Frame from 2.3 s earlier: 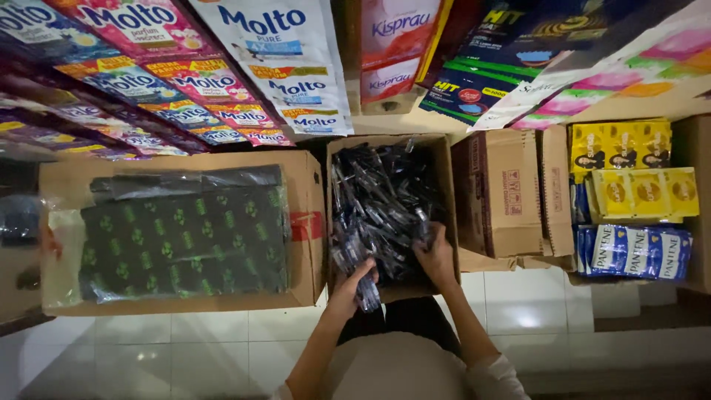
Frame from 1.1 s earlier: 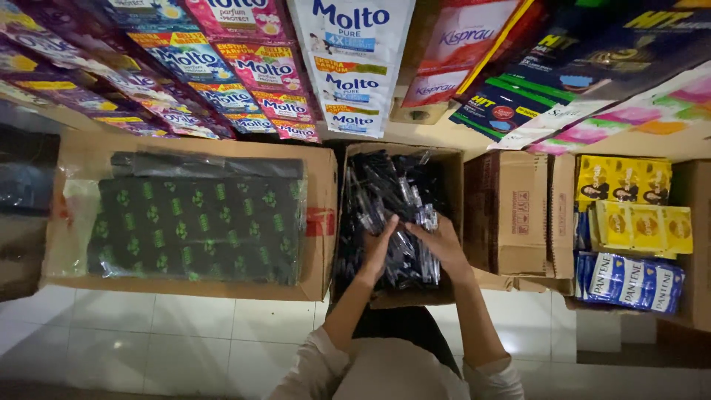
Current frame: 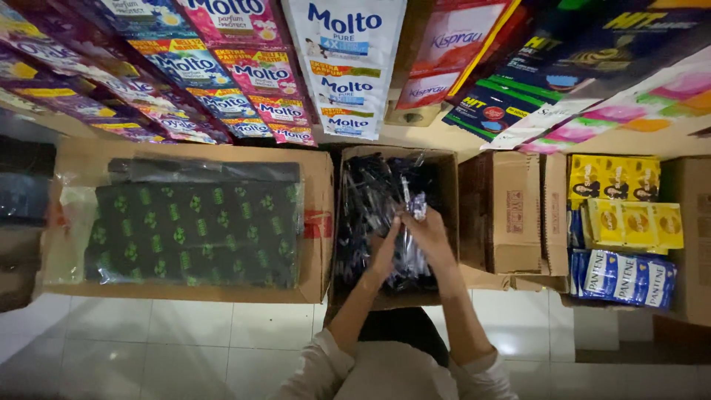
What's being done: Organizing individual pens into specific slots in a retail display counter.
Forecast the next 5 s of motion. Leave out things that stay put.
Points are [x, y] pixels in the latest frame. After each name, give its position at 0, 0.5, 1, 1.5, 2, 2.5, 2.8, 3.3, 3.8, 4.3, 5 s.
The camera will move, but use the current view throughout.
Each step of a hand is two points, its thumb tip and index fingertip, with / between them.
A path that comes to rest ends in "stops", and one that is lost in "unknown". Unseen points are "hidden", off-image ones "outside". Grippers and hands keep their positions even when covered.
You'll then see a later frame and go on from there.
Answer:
bunch of pens: [381, 224] [392, 224] [386, 241] [383, 249] [377, 267] [414, 286] [410, 274] [411, 255] [490, 357] outside outside
clear pen with black ink: hidden hidden hidden hidden hidden hidden [447, 287] [470, 282] outside outside hidden
left hand: [402, 217]/[396, 224] [403, 225]/[401, 227] [388, 225]/[397, 227] [426, 256]/[394, 247] [411, 261]/[382, 254] [451, 338]/[442, 292] [452, 292]/[425, 266] [463, 280]/[433, 256] [500, 391]/[513, 362] outside outside
right hand: [399, 215]/[400, 218] [411, 204]/[405, 196] [403, 235]/[392, 233] [431, 242]/[405, 228] [476, 276]/[459, 243] [450, 271]/[438, 260] [444, 277]/[443, 260] [465, 291]/[466, 278] outside outside unknown

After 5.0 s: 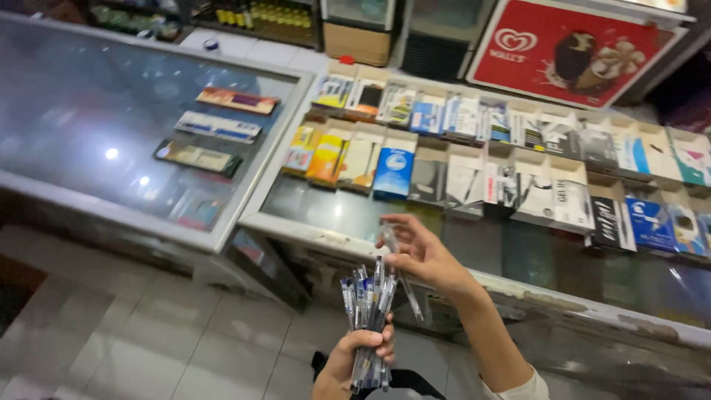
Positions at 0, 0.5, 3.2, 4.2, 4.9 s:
bunch of pens: [369, 324] [348, 232] [358, 92] [393, 130] [403, 140]
clear pen with black ink: [402, 273] [452, 212] [631, 107] [459, 108] hidden
left hand: [375, 341]/[390, 317] [357, 241]/[370, 226] [368, 89]/[368, 81] [408, 132]/[408, 129] [411, 153]/[416, 150]
right hand: [388, 264]/[380, 218] [461, 199]/[470, 163] [665, 98]/[655, 103] [455, 105]/[462, 88] [424, 112]/[423, 81]

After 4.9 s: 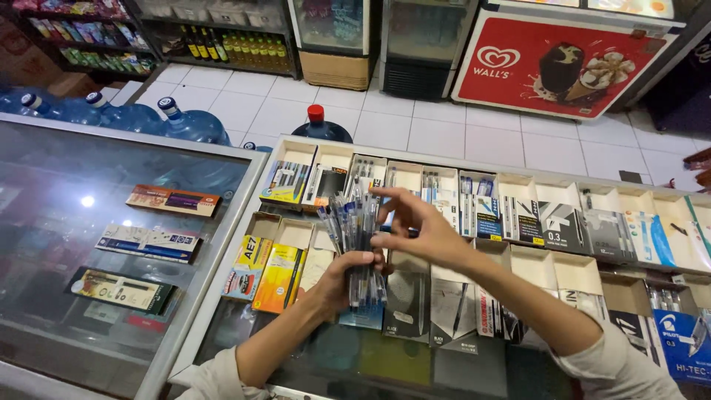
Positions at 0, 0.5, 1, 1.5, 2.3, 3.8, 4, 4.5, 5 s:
bunch of pens: [359, 247] [358, 263] [293, 256] [274, 253] [274, 250] [272, 248] [277, 251] [289, 260] [283, 262]
clear pen with black ink: hidden [371, 244] [392, 146] [377, 165] [375, 186] [382, 186] hidden hidden hidden
clear pen with black ink: hidden hidden hidden hidden hidden hidden hidden [285, 233] [370, 168]
left hand: [368, 266]/[376, 255] [379, 264]/[377, 258] [317, 254]/[316, 243] [292, 254]/[298, 245] [290, 249]/[297, 241] [293, 252]/[296, 241] [293, 256]/[297, 243] [301, 271]/[311, 259] [296, 268]/[304, 254]
right hand: [373, 241]/[372, 190] [371, 244]/[379, 197] [395, 141]/[425, 105] [375, 159]/[388, 132] [370, 182]/[381, 163] [385, 163]/[386, 161] [372, 159]/[366, 151] [286, 251]/[289, 207] [377, 164]/[407, 130]

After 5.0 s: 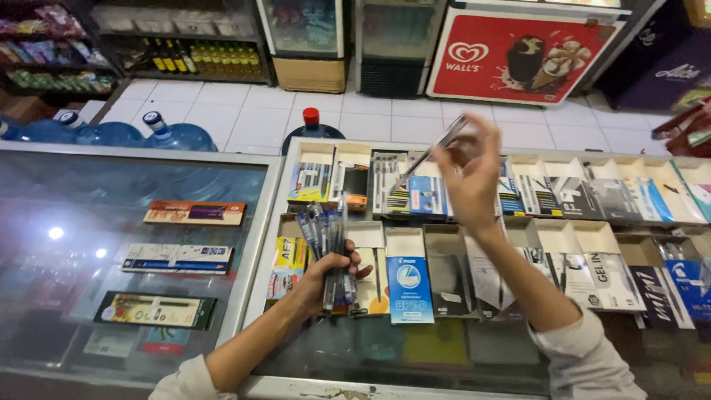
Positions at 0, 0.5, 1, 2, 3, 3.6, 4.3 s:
bunch of pens: [331, 256] [321, 256] [318, 255] [391, 269] [367, 254] [360, 246] [362, 245]
clear pen with black ink: [428, 153] [483, 143] [466, 167] hidden hidden hidden hidden
clear pen with black ink: hidden hidden hidden [421, 235] [432, 124] [395, 161] hidden
left hand: [346, 260]/[349, 246] [334, 265]/[338, 250] [326, 265]/[329, 251] [403, 284]/[408, 267] [384, 256]/[386, 243] [373, 246]/[377, 234] [377, 242]/[383, 243]
right hand: [435, 148]/[465, 113] [492, 132]/[503, 106] [466, 163]/[467, 139] [427, 250]/[425, 192] [428, 122]/[446, 89] [393, 159]/[397, 137] [377, 227]/[364, 200]

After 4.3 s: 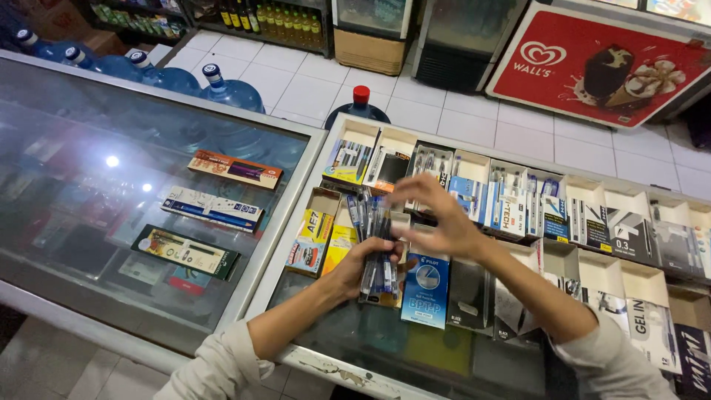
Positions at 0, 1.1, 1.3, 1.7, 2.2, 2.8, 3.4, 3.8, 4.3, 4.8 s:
bunch of pens: [374, 244] [375, 248] [376, 246] [380, 252] [375, 248] [359, 250] [486, 293] [567, 311] [568, 313] [561, 309]
clear pen with white label: hidden [432, 207] [441, 212] [442, 209] [421, 208] [679, 166] [694, 177] [653, 196] [640, 222] hidden
left hand: [390, 244]/[397, 247] [381, 229]/[396, 238] [381, 228]/[395, 237] [395, 249]/[401, 248] [395, 249]/[396, 246] [371, 247]/[377, 239] [505, 300]/[502, 284] [592, 318]/[584, 302] [592, 320]/[585, 304] [581, 319]/[578, 303]
right hand: [392, 231]/[385, 200] [455, 194]/[471, 150] [464, 201]/[474, 154] [461, 200]/[469, 153] [425, 206]/[446, 155] [679, 168]/outside [690, 181]/outside [649, 205]/[666, 171] [637, 218]/[636, 206] [644, 310]/[623, 255]

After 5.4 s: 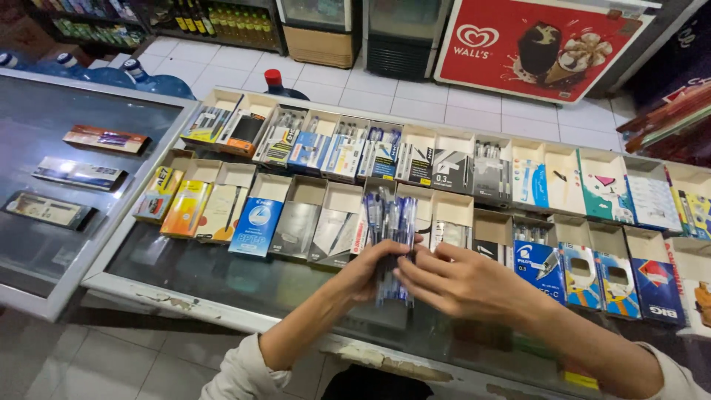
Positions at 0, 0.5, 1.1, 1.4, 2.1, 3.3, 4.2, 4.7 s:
bunch of pens: [390, 244] [343, 235] [310, 220] [308, 219] [311, 218] [309, 219] [315, 223] [316, 222]
blue-capped pen: hidden [428, 130] [399, 124] [387, 137] hidden hidden hidden hidden
blue-capped pen: hidden hidden hidden hidden [320, 199] [387, 130] hidden hidden
left hand: [404, 245]/[421, 240] [357, 233]/[368, 224] [322, 222]/[333, 215] [319, 218]/[331, 210] [324, 218]/[333, 212] [322, 215]/[337, 210] [331, 222]/[338, 220] [332, 222]/[336, 216]
right hand: [418, 272]/[411, 276] [434, 131]/[471, 85] [398, 116]/[411, 96] [383, 136]/[394, 117] [315, 205]/[321, 167] [386, 128]/[395, 106] [290, 208]/[290, 169] [284, 193]/[286, 160]

